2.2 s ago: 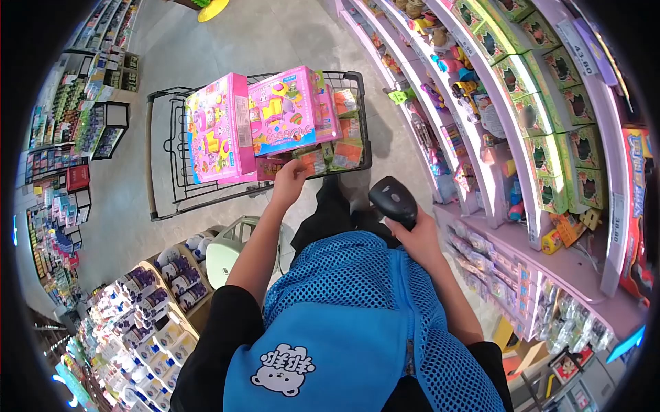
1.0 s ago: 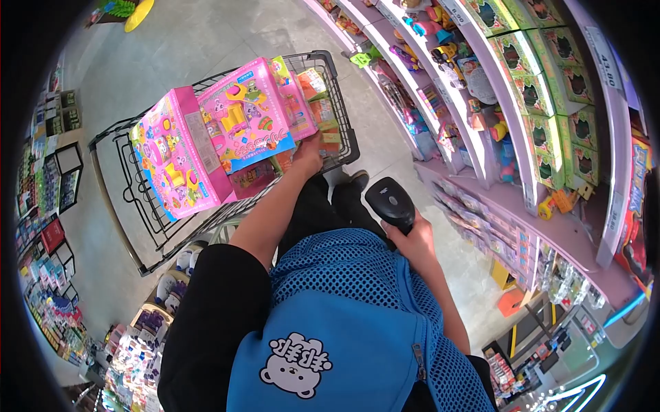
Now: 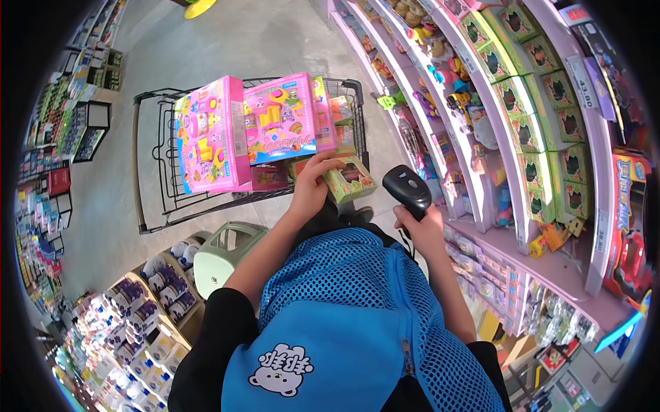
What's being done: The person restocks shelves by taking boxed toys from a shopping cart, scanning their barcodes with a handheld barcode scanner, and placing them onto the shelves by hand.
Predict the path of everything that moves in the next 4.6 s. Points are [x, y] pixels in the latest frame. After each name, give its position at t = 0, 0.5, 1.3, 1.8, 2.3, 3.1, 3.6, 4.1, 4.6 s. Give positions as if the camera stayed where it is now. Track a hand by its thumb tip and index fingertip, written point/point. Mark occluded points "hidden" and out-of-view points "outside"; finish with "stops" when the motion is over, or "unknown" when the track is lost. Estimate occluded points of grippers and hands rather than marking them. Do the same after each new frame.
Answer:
black handheld barcode scanner: [407, 190] [398, 166] [410, 151] [378, 142] [363, 135] [340, 132] [336, 155] [356, 180] [378, 186]
small green toy box: [349, 179] [351, 210] [358, 174] [330, 162] [317, 156] [304, 147] [275, 146] [270, 167] [295, 178]
left hand: [324, 183]/[342, 166] [336, 204]/[349, 195] [328, 169]/[336, 153] [302, 154]/[307, 143] [299, 156]/[307, 137] [299, 140]/[304, 122] [271, 137]/[269, 125] [268, 161]/[261, 151] [296, 170]/[289, 161]
right hand: [396, 210]/[401, 203] [387, 187]/[385, 178] [392, 168]/[396, 160] [362, 165]/[365, 155] [346, 159]/[352, 147] [324, 151]/[332, 145] [323, 180]/[330, 161] [349, 209]/[351, 183] [375, 214]/[371, 187]

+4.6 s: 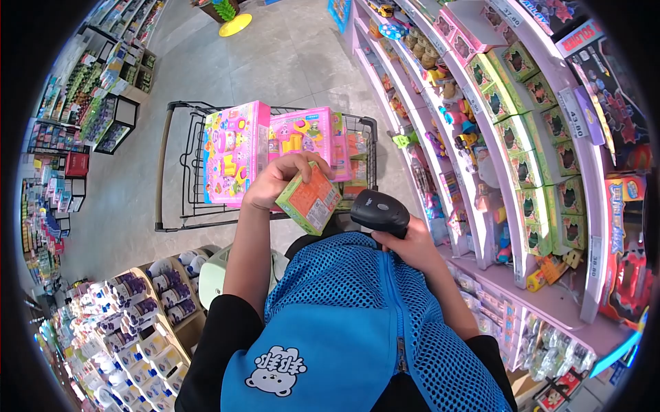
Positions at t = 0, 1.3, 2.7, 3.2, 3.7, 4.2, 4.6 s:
black handheld barcode scanner: [381, 213] [415, 231] [431, 249] [431, 245] [429, 245] stops
small green toy box: [309, 198] [360, 208] [393, 222] [388, 221] [389, 208] [393, 194] [400, 187]
left hand: [311, 191]/[305, 183] [358, 202]/[357, 189] [386, 215]/[390, 196] [382, 213]/[383, 196] [370, 207]/[381, 182] [379, 203]/[382, 173] [386, 191]/[386, 167]
right hand: [376, 238]/[375, 213] [409, 252]/[409, 239] [425, 268]/[426, 255] [424, 265]/[425, 253] [423, 264]/[424, 252] [421, 263]/[424, 255] [420, 261]/[428, 249]

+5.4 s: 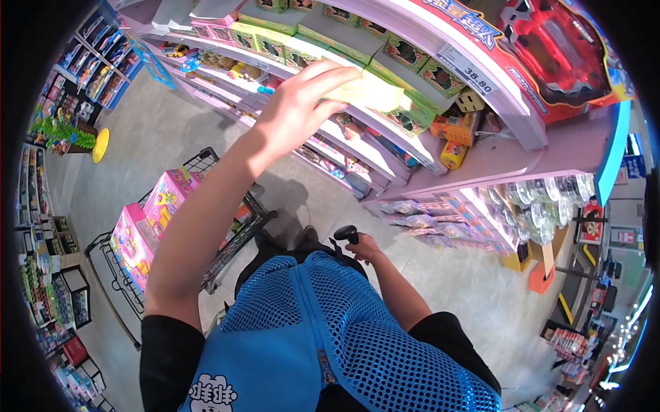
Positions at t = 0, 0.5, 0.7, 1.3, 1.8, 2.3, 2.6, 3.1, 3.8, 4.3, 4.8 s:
black handheld barcode scanner: [348, 235] [361, 263] [362, 270] [361, 259] [353, 252] [323, 230] [312, 236] [318, 255] [319, 255] [334, 257] [336, 250]
small green toy box: [366, 93] [441, 87] [434, 83] [442, 89] [437, 85] stops
left hand: [339, 101]/[357, 71] [420, 84]/[433, 74] [415, 74]/[423, 66] [428, 92]/[426, 80] [238, 141]/[242, 123] [194, 232]/[194, 228] [221, 246]/[219, 241] [229, 240]/[227, 221] [238, 235]/[229, 216] [241, 226]/[235, 221] [235, 227]/[234, 222]
right hand: [347, 248]/[352, 245] [357, 273]/[361, 274] [357, 280]/[362, 281] [357, 270]/[362, 270] [351, 264]/[356, 262] [324, 243]/[330, 240] [312, 249]/[319, 246] [316, 269]/[323, 267] [317, 269]/[326, 266] [334, 269]/[342, 266] [336, 264]/[343, 261]

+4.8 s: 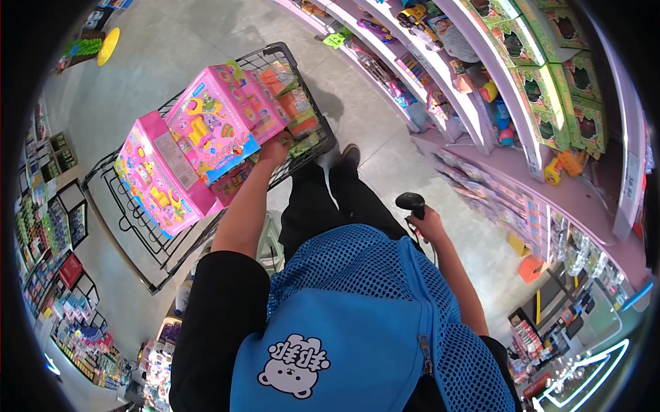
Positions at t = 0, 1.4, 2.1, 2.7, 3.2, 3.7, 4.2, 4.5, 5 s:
black handheld barcode scanner: [411, 203] [410, 210] [412, 190] [421, 150] [452, 168] [462, 190] [432, 199] [424, 206] [413, 211]
small green toy box: hidden hidden [276, 152] [373, 184] [363, 158] [382, 148] [355, 152] [342, 160] [326, 169]
left hand: [289, 144]/[289, 138] [302, 124]/[302, 122] [296, 153]/[288, 144] [336, 202]/[343, 176] [337, 172]/[338, 156] [356, 144]/[356, 132] [337, 151]/[332, 132] [322, 160]/[318, 142] [304, 170]/[300, 157]
right hand: [409, 218]/[415, 216] [407, 224]/[413, 222] [409, 205]/[415, 202] [415, 173]/[419, 167] [442, 194]/[440, 176] [454, 217]/[459, 194] [432, 225]/[435, 194] [424, 231]/[427, 200] [415, 234]/[418, 207]

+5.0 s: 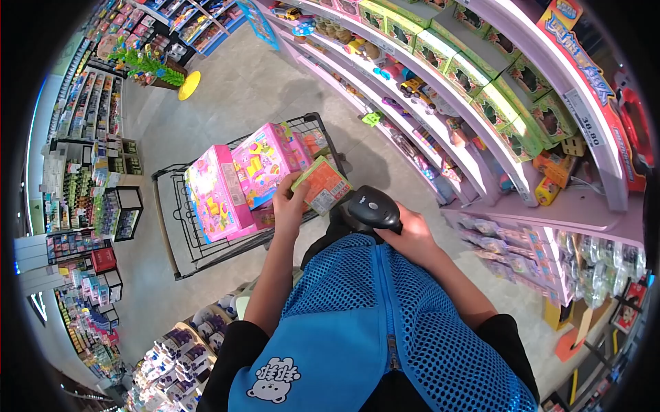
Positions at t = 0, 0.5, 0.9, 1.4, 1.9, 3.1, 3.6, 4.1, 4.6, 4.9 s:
black handheld barcode scanner: [374, 209] [374, 207] [386, 200] [431, 184] [427, 193] [455, 207] [445, 223] [454, 239] [448, 237] [444, 235]
small green toy box: [322, 185] [325, 185] [329, 182] [378, 209] [393, 226] [445, 139] [521, 97] [526, 86] [517, 83] [528, 91]
left hand: [306, 182]/[307, 176] [308, 181]/[308, 174] [318, 186]/[317, 177] [358, 225]/[367, 195] [374, 240]/[384, 221] [433, 155]/[438, 124] [500, 87]/[526, 92] [504, 77]/[520, 74] [500, 69]/[499, 54] [513, 87]/[530, 69]
right hand: [379, 231]/[377, 206] [380, 228]/[379, 202] [388, 223]/[390, 198] [422, 198]/[415, 197] [417, 212]/[414, 201] [443, 221]/[448, 212] [434, 240]/[444, 224] [443, 253]/[452, 241] [437, 251]/[446, 240] [434, 250]/[443, 238]

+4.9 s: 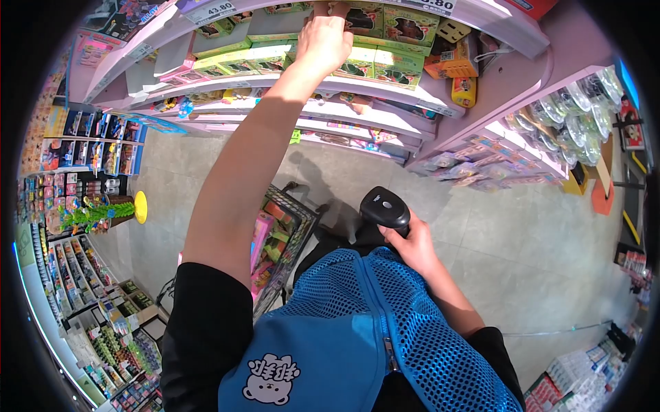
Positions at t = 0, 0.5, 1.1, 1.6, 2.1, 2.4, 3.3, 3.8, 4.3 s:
black handheld barcode scanner: [386, 210] [378, 209] [324, 218] [274, 243] [264, 232] [248, 243] [227, 258] [218, 241] [192, 195]
small green toy box: [360, 21] [344, 17] stops
black wire shopping cart: [253, 252] [253, 252] [253, 252] [242, 266] [245, 265] [235, 264] [214, 257] [208, 257] [209, 261]
left hand: [343, 31]/outside [319, 57]/[317, 26] [262, 265]/[251, 255] [276, 281]/[271, 281] [270, 278]/[270, 282] [254, 278]/[256, 282] [219, 267]/[219, 271] [213, 261]/[212, 265] [214, 258]/[216, 266]
right hand: [384, 230]/[388, 212] [378, 230]/[382, 213] [330, 236]/[326, 217] [286, 255]/[277, 239] [272, 247]/[267, 229] [257, 257]/[252, 240] [234, 270]/[231, 254] [223, 252]/[223, 236] [197, 203]/[197, 191]

